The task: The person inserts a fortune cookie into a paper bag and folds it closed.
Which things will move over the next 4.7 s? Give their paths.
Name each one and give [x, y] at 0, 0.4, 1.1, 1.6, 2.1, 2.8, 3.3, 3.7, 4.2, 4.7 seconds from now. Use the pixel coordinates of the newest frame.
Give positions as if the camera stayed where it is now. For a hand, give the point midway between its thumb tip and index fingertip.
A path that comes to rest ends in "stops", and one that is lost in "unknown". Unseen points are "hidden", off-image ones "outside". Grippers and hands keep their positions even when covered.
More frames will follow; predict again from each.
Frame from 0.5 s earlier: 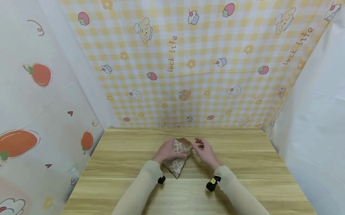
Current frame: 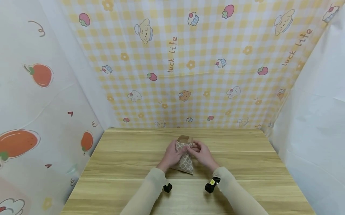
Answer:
left hand: [182, 145] [181, 148] [182, 149] [181, 148] [178, 147] [176, 149] [175, 148] [175, 145] [175, 147] [177, 145]

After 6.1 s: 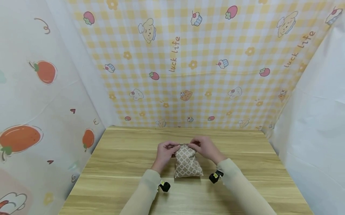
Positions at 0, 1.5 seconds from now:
right hand: [187, 148] [193, 152]

